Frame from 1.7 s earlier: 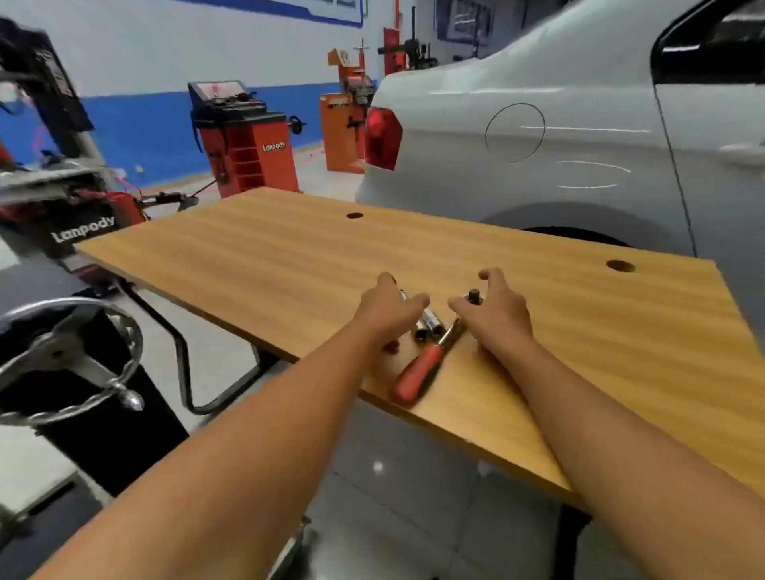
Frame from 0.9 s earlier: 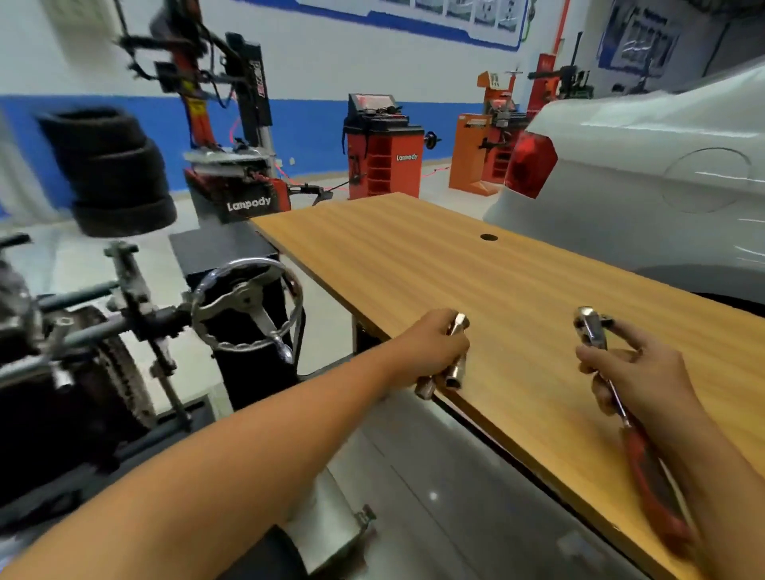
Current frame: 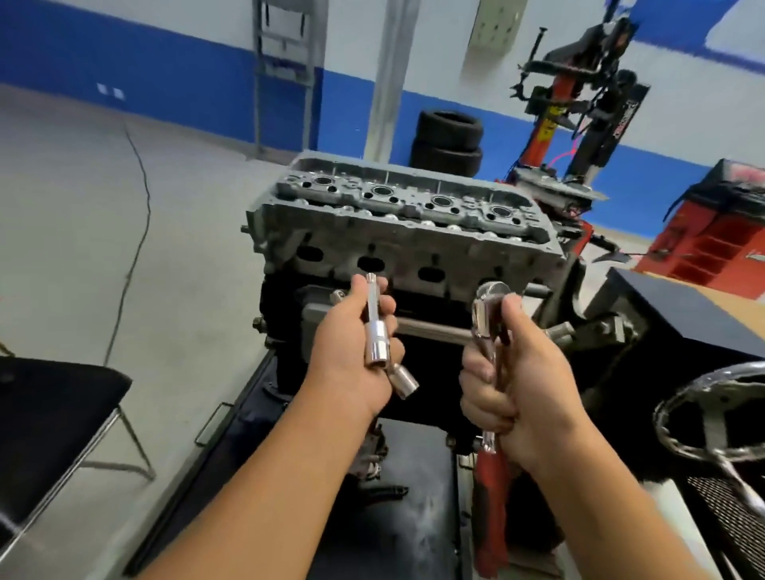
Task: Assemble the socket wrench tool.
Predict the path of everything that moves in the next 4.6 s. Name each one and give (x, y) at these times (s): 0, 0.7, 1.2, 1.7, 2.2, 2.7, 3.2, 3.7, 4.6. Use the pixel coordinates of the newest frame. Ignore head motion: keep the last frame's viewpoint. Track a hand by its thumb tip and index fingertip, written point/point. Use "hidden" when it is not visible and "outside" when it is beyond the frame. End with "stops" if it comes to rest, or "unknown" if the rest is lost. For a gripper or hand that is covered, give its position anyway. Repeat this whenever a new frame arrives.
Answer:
red-handled ratchet wrench: (489, 440) (481, 454) (494, 447) (535, 430) (536, 452) (533, 447) (534, 469) (573, 472) (546, 472)
chrome extension bar: (378, 352) (382, 331) (404, 341) (424, 354) (432, 349) (467, 343) (474, 349) (512, 353) (500, 361)
chrome bit socket: (375, 328) (400, 295) (428, 307) (457, 319) (466, 313) (520, 312) (556, 340) (557, 345) (560, 354)
left hand: (364, 275)/(388, 287) (343, 278)/(369, 286) (373, 285)/(386, 290) (410, 299)/(430, 317) (417, 295)/(434, 318) (472, 295)/(469, 321) (487, 304)/(501, 345) (520, 311)/(536, 362) (552, 336)/(572, 372)
right hand: (510, 298)/(489, 347) (492, 331)/(476, 391) (521, 334)/(487, 383) (538, 363)/(481, 326) (557, 356)/(520, 301) (568, 358)/(514, 332) (573, 355)/(521, 351) (623, 366)/(577, 313) (603, 338)/(541, 359)

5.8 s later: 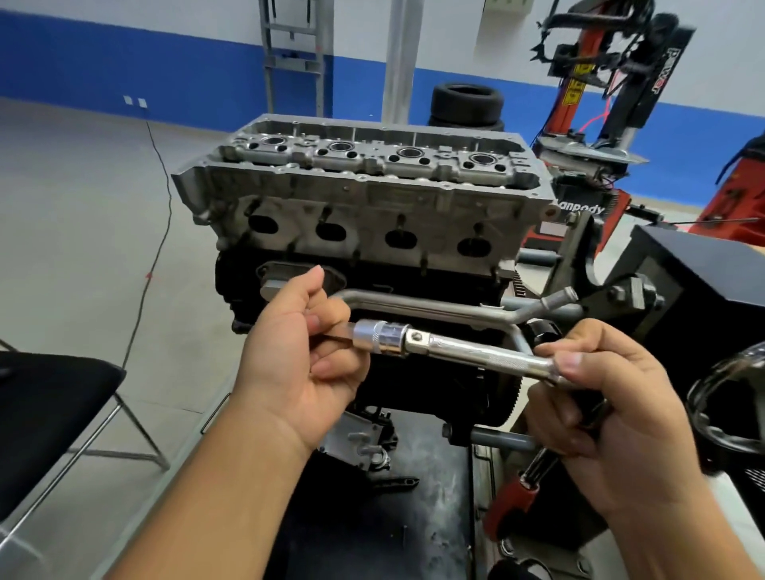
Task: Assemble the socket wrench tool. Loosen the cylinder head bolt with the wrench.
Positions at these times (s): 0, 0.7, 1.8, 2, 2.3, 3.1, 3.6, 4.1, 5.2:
red-handled ratchet wrench: (544, 460) (520, 448) (561, 445) outside outside outside hidden hidden outside
chrome extension bar: (490, 356) (476, 337) (507, 323) (631, 114) (617, 24) (573, 66) (596, 22) (601, 23) outside
chrome bit socket: (371, 335) (358, 298) (387, 281) (488, 122) (555, 128) (531, 151) (562, 113) (573, 102) (552, 87)
left hand: (321, 268)/(296, 314) (322, 262)/(348, 278) (362, 265)/(407, 280) (386, 285)/(408, 299) (390, 315)/(400, 316) (478, 31)/outside (604, 53)/(608, 48) (606, 63)/(646, 42) outside
right hand: (559, 374)/(567, 371) (531, 357)/(546, 365) (543, 298)/(578, 352) (703, 53)/outside outside outside outside outside outside

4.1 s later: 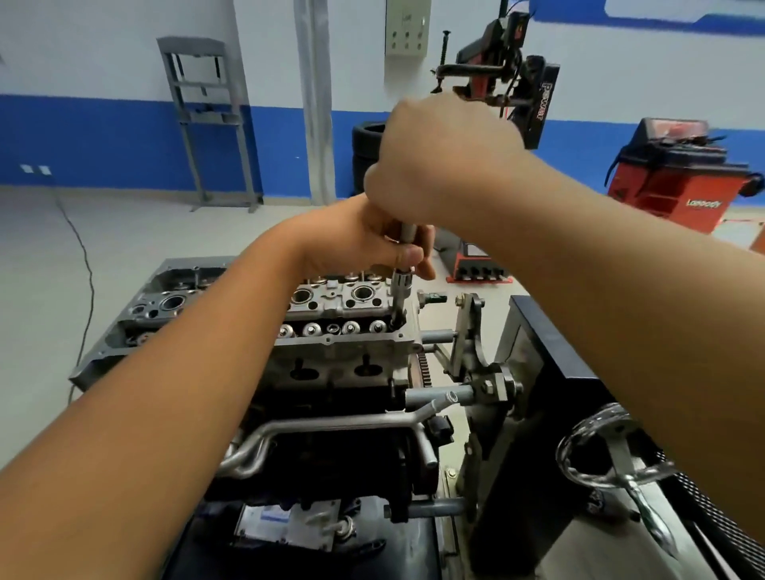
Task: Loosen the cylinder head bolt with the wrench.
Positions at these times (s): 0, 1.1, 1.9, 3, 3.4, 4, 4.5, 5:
red-handled ratchet wrench: hidden (548, 162) (564, 193) (456, 142) (537, 169) (432, 145) (482, 127) (476, 138)
chrome extension bar: (408, 237) (395, 206) (405, 205) (394, 210) (399, 203) (394, 184) (383, 200) (407, 201)
chrome bit socket: (400, 293) (382, 286) hidden (383, 289) (388, 279) (384, 278) (382, 282) hidden
left hand: (422, 255)/(439, 254) (442, 202)/(436, 207) (435, 217)/(414, 225) (445, 215)/(416, 221) (448, 188)/(447, 194) (428, 175)/(421, 209) (418, 191)/(405, 207) (442, 203)/(429, 214)
right hand: (387, 160)/(408, 156) (407, 84)/(431, 102) (423, 157)/(449, 157) (392, 105)/(425, 152) (424, 124)/(448, 162) (390, 135)/(444, 163) (412, 105)/(433, 161) (476, 99)/(467, 123)

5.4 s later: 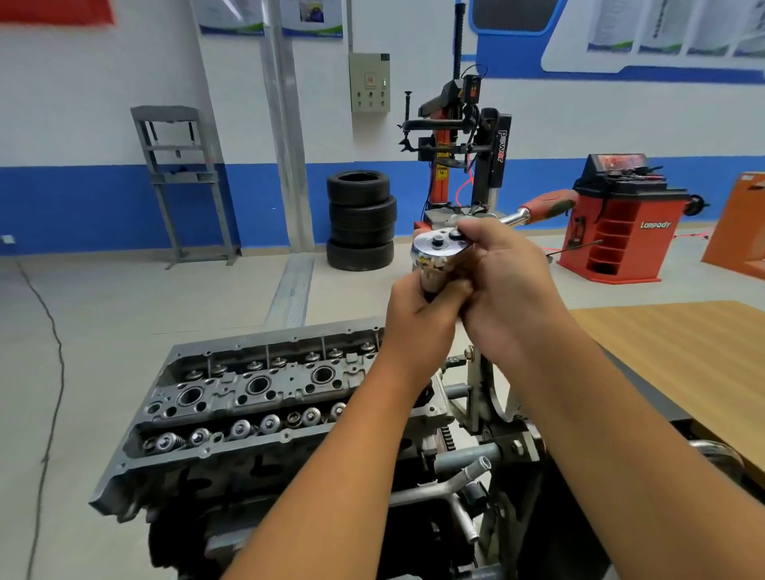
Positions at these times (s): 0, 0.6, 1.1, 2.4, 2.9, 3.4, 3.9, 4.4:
red-handled ratchet wrench: (504, 222) (412, 218) (465, 212) (382, 226) (387, 227) (384, 230) (397, 236) (418, 228)
chrome extension bar: (432, 289) (417, 281) (420, 278) (428, 296) (428, 302) (430, 301) (414, 300) (424, 289)
left hand: (457, 291)/(465, 301) (445, 274)/(458, 279) (440, 290)/(447, 299) (454, 295)/(441, 324) (456, 298)/(438, 335) (454, 298)/(436, 337) (455, 307)/(445, 323) (458, 305)/(432, 322)
right hand: (454, 224)/(436, 233) (372, 246)/(382, 226) (421, 224)/(436, 212) (373, 236)/(371, 225) (366, 238)/(358, 222) (367, 257)/(366, 238) (357, 231)/(367, 232) (393, 219)/(398, 216)

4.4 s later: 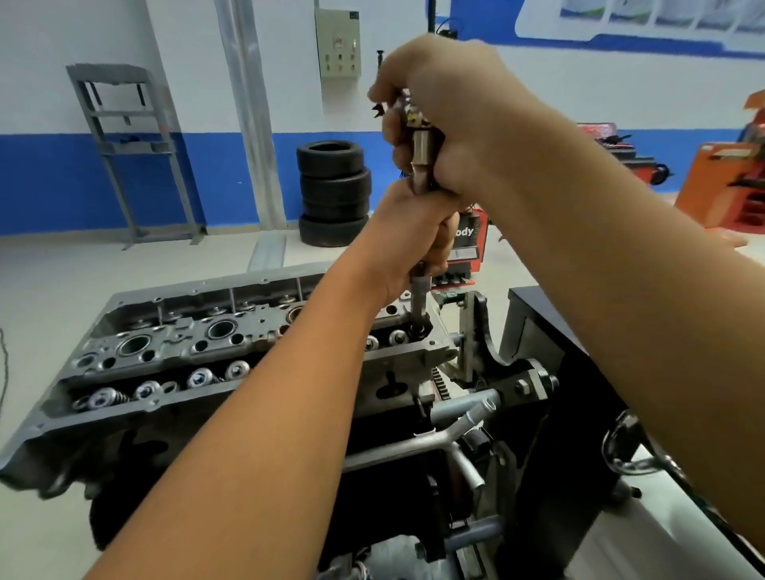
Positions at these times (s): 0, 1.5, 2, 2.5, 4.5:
red-handled ratchet wrench: (414, 112) (324, 101) (343, 96) (363, 91) hidden
chrome extension bar: (422, 191) (434, 195) (430, 198) (444, 192) (428, 184)
left hand: (464, 211)/(435, 226) (465, 177)/(440, 208) (433, 165)/(450, 212) (457, 169)/(454, 212) (441, 168)/(443, 208)
right hand: (382, 99)/(388, 96) (358, 110)/(361, 99) unknown

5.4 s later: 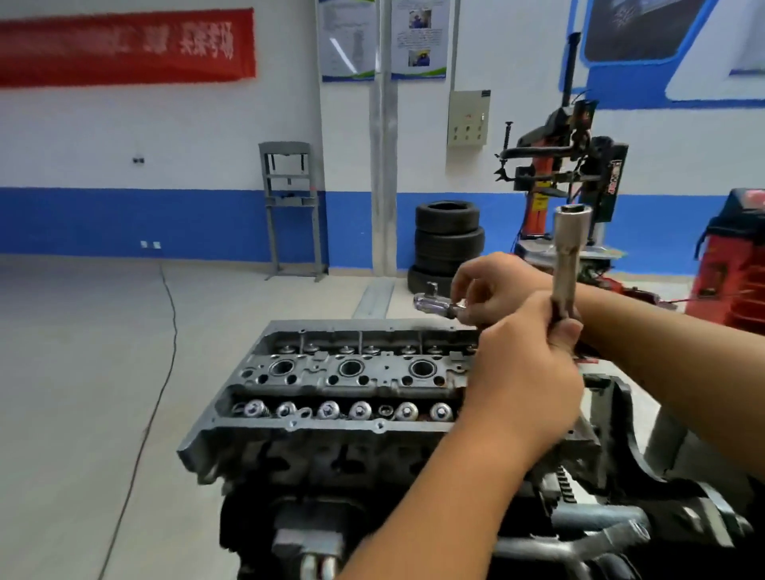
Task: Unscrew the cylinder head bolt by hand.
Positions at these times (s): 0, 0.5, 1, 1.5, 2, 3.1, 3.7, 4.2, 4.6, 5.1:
chrome extension bar: (565, 275) (561, 273) (582, 267) (562, 266) (588, 273) (573, 288) (581, 265) (592, 259) (571, 266) (585, 268)
chrome bit socket: hidden hidden (558, 365) (555, 368) (562, 375) hidden (567, 338) (567, 343) (567, 348) (569, 358)
left hand: (570, 320)/(584, 328) (560, 327)/(571, 322) (561, 319)/(579, 330) (545, 328)/(559, 330) (558, 337)/(594, 328) (561, 363)/(594, 367) (576, 350)/(597, 340) (562, 363)/(588, 371) (560, 365)/(598, 358) (558, 363)/(588, 358)

